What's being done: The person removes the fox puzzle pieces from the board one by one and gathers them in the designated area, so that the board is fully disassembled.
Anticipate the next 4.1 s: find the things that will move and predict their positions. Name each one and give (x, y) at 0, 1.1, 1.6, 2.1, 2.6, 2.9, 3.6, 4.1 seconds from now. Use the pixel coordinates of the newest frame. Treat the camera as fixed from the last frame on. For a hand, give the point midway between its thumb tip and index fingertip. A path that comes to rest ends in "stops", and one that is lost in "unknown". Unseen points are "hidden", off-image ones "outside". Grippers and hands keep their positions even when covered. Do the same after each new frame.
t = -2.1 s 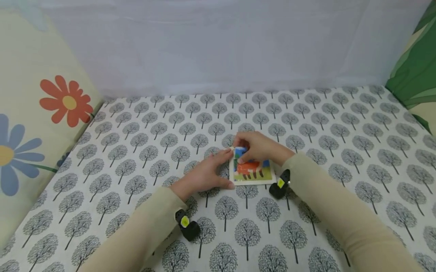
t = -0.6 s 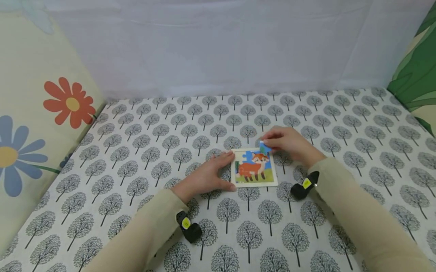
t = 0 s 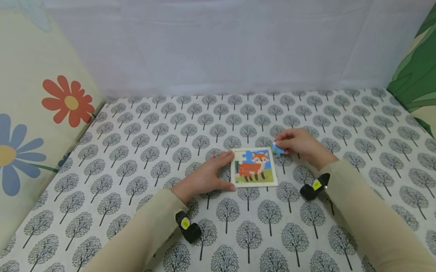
right hand: (260, 143) (259, 146) (260, 145) (252, 142) (243, 148) (238, 151) (234, 156) (233, 158)

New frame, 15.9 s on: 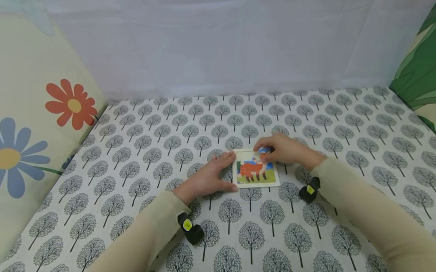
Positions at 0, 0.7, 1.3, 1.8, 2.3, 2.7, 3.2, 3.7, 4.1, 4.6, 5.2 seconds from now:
fox head puzzle piece: (264, 152) (267, 151) (276, 150) (286, 148) (297, 146) (306, 145) (313, 146) stops
right hand: (242, 155) (247, 151) (260, 151) (269, 146) (278, 142) (288, 141) (294, 141) (295, 143) (297, 147) (296, 143) (287, 140)

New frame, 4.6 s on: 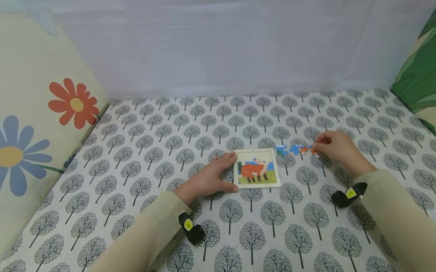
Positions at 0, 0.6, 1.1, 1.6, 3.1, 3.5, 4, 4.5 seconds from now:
right hand: (297, 144) (288, 141) (274, 146) (259, 152) (226, 167) stops

